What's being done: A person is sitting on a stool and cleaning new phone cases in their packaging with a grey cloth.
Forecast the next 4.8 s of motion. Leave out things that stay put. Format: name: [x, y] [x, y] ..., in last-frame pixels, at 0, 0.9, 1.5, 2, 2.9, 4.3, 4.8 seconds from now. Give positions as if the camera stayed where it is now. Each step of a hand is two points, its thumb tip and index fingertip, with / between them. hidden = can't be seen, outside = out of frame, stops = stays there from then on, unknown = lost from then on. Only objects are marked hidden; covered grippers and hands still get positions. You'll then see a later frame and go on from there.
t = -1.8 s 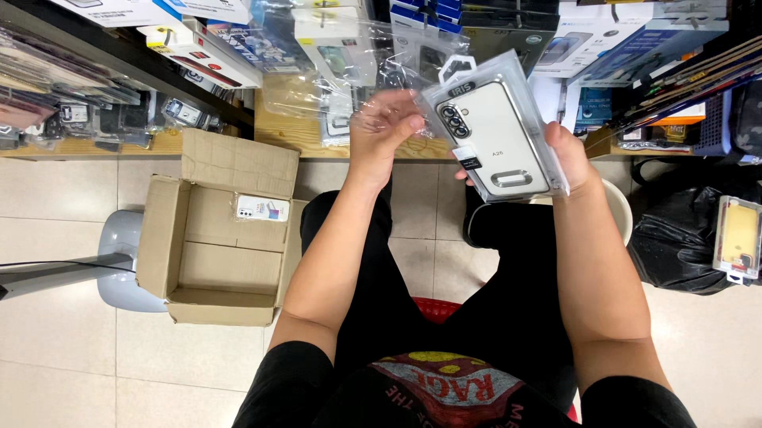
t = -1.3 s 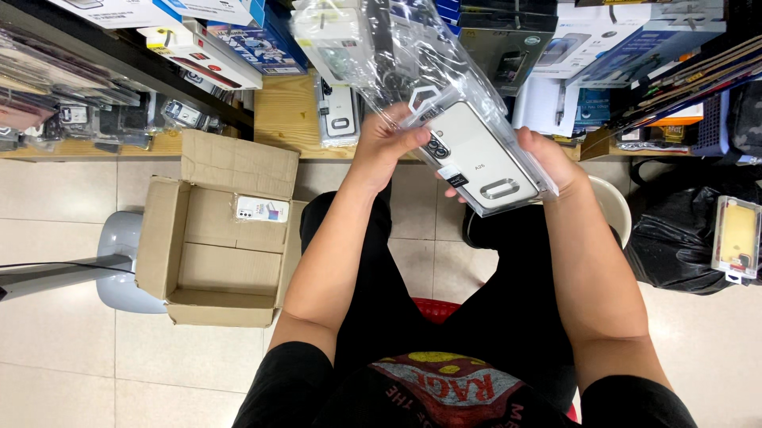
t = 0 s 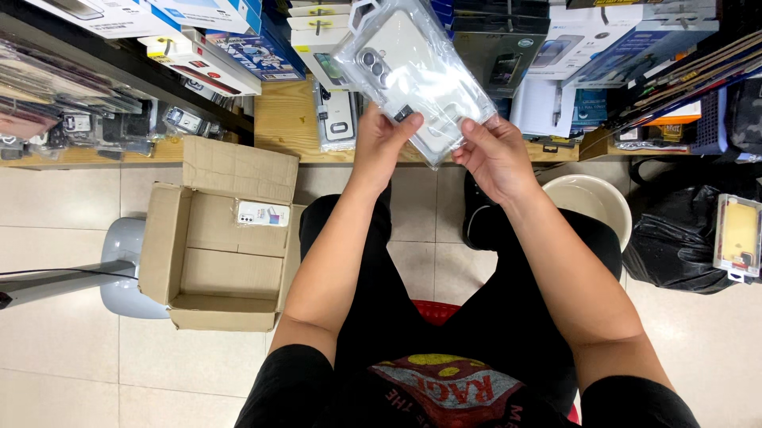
packaged phone case with silver trim: [411, 77] [414, 79] [384, 145] [386, 108] stops
clear plastic sleeve: [411, 77] [414, 79] [384, 145] [386, 108] stops
packaged phone case with black trim: [337, 115] [337, 115] [337, 115] [337, 115] [337, 115] [343, 159] [424, 79]
clear plastic sleeve: [337, 115] [337, 115] [337, 115] [337, 115] [337, 115] [343, 159] [424, 79]
left hand: [422, 110]/[412, 94] [422, 115]/[414, 95] [307, 99]/[300, 91] [498, 200]/[500, 186] [493, 229]/[486, 243] [530, 290]/[505, 289] [362, 97]/[343, 71]
right hand: [462, 117]/[460, 121] [450, 138]/[460, 127] [405, 175]/[411, 170] [396, 138]/[398, 140] [377, 168]/[382, 171] [366, 179]/[376, 181] [472, 157]/[461, 149]

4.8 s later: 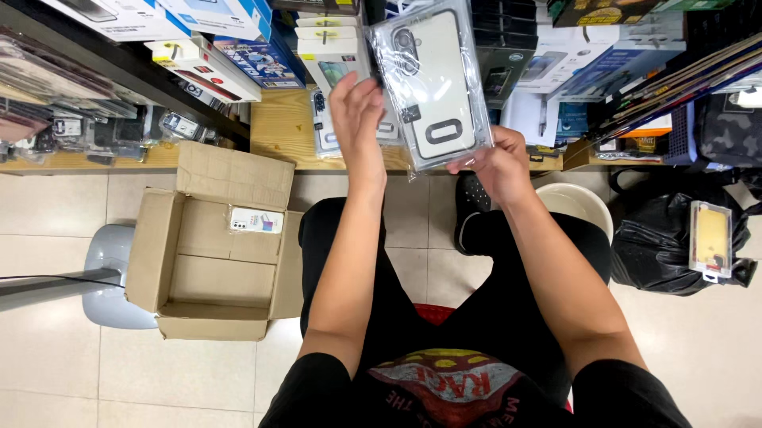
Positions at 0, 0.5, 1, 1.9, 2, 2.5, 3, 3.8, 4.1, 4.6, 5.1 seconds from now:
packaged phone case with black trim: [431, 86] [396, 108] [434, 150] [517, 62] [511, 65] [502, 69] [486, 65] [396, 95] [379, 101] [368, 100] [375, 101]
clear plastic sleeve: [431, 86] [394, 94] [304, 71] [461, 150] [447, 144] hidden hidden hidden [486, 122] [484, 128] [484, 128]
grey cloth: [439, 126] [439, 126] [439, 126] [439, 126] [439, 126] [439, 126] [439, 126] [439, 126] [439, 126] [444, 129] [451, 138]
left hand: [376, 98]/[356, 76] [380, 96]/[375, 77] [279, 77]/[276, 69] [454, 158]/[452, 154] [430, 146]/[434, 147] [466, 132]/[464, 133] [456, 127]/[455, 128] [346, 79]/[412, 52] [329, 90]/[399, 58] [314, 90]/[390, 54] [329, 89]/[394, 62]
right hand: [474, 158]/[464, 151] [425, 159]/[422, 146] [475, 173]/[470, 164] [519, 97]/[520, 89] [516, 99]/[514, 91] [509, 105]/[509, 97] [498, 105]/[500, 101] [481, 99]/[441, 125] [466, 145]/[463, 142] [457, 143]/[459, 142] [476, 131]/[484, 136]

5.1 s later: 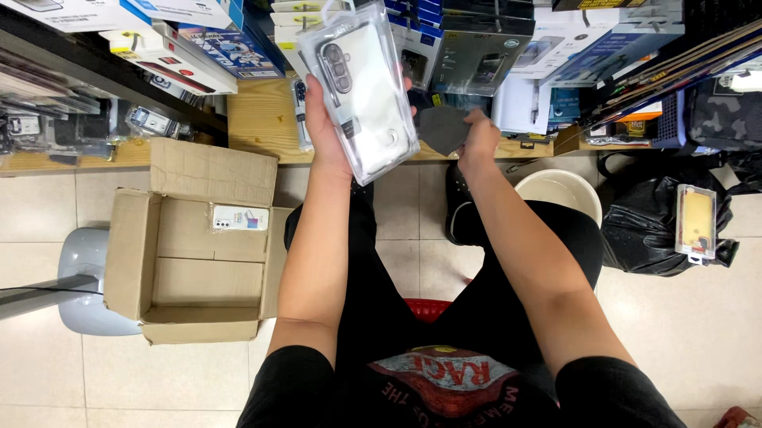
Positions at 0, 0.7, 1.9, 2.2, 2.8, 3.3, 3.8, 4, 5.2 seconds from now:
packaged phone case with black trim: [361, 93] [371, 125] [412, 147] [405, 110] [398, 104] [435, 164] [412, 112] [374, 101] [437, 141]
grey cloth: [442, 128] [512, 116] [454, 90] [425, 142] [485, 119] [516, 76] [441, 150] [417, 181] [551, 59]
left hand: [310, 82]/[380, 50] [317, 108]/[381, 68] [386, 113]/[425, 87] [354, 98]/[420, 78] [367, 84]/[411, 53] [423, 129]/[458, 118] [358, 91]/[439, 78] [316, 84]/[375, 53] [399, 115]/[452, 99]
right hand: [467, 119]/[475, 124] [567, 146]/[517, 115] [407, 178]/[390, 89] [378, 193]/[364, 154] [523, 122]/[482, 105] [422, 164]/[436, 101] [388, 213]/[375, 177] [402, 238]/[367, 206] [463, 129]/[476, 75]

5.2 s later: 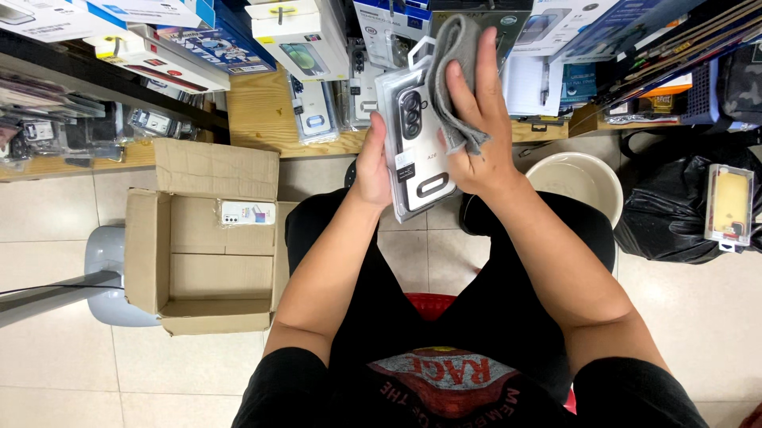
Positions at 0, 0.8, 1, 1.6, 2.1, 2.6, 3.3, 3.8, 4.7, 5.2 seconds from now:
packaged phone case with black trim: [419, 140] [391, 118] [366, 104] [405, 110] [359, 95] [343, 92] [426, 156] [391, 105] [420, 150] [363, 90]
grey cloth: [458, 83] [439, 140] [426, 152] [495, 85] [447, 130] [438, 143] [442, 109] [392, 179] [431, 92] [380, 175]
left hand: [376, 115]/[434, 94] [339, 90]/[386, 69] [306, 80]/[345, 52] [355, 88]/[385, 72] [298, 82]/[339, 50] [276, 83]/[351, 24] [410, 120]/[447, 96] [329, 94]/[412, 71] [399, 104]/[436, 75] [299, 78]/[379, 46]
right hand: [444, 128]/[453, 69] [434, 183]/[428, 118] [425, 197]/[410, 140] [526, 96]/[510, 83] [443, 156]/[429, 96] [441, 150]/[433, 125] [420, 158]/[418, 88] [382, 223]/[356, 185] [415, 155]/[408, 84] [378, 232]/[347, 190]

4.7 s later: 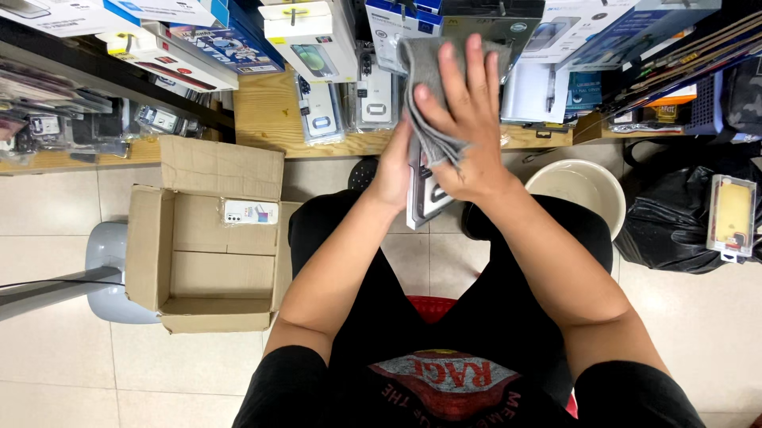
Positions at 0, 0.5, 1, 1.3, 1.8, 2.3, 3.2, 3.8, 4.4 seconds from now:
packaged phone case with black trim: [429, 155] [374, 94] [378, 106] [429, 141] [389, 112] [353, 99] [390, 115] [363, 113] [415, 141]
grey cloth: [443, 97] [388, 179] [456, 126] [447, 121] [409, 150] [408, 197] [412, 161] [462, 146] [415, 146]
left hand: [409, 108]/[446, 81] [312, 80]/[391, 51] [363, 89]/[354, 31] [429, 115]/[422, 61] [376, 90]/[374, 48] [311, 66]/[330, 59] [383, 91]/[371, 55] [312, 70]/[369, 57] [360, 93]/[423, 81]
right hand: [425, 159]/[420, 89] [385, 235]/[355, 193] [486, 133]/[492, 117] [424, 138]/[429, 100] [412, 168]/[387, 146] [405, 210]/[390, 194] [406, 177]/[389, 148] [503, 112]/[491, 112] [398, 196]/[389, 123]

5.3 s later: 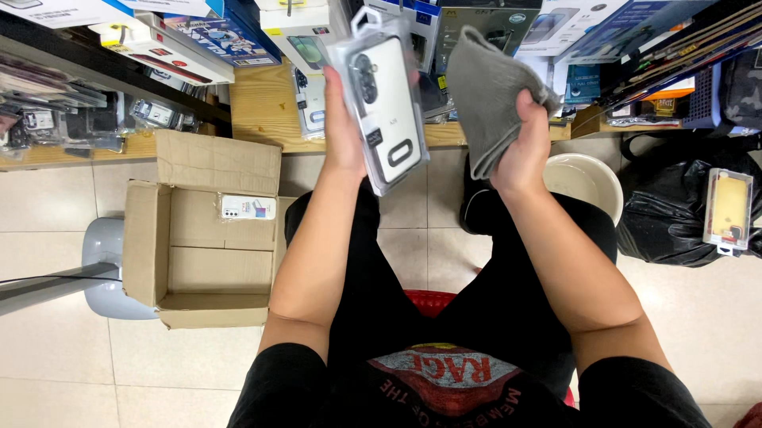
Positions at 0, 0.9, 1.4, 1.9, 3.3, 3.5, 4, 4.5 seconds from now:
packaged phone case with black trim: [381, 107] [397, 110] [337, 87] [449, 125] [394, 87] [388, 78] [407, 93] [411, 92]
grey cloth: [494, 101] [405, 155] [435, 175] [507, 114] [465, 137] [469, 148] [472, 142] [483, 138]
left hand: [326, 71]/[400, 57] [334, 80]/[404, 63] [256, 68]/[341, 23] [470, 182]/[452, 83] [439, 111]/[382, 47] [425, 101]/[371, 37] [435, 120]/[398, 53] [447, 133]/[399, 52]
right hand: [527, 98]/[498, 82] [377, 203]/[357, 161] [442, 171]/[426, 154] [530, 129]/[539, 124] [459, 152]/[444, 110] [473, 156]/[448, 123] [472, 167]/[446, 123] [495, 154]/[461, 116]

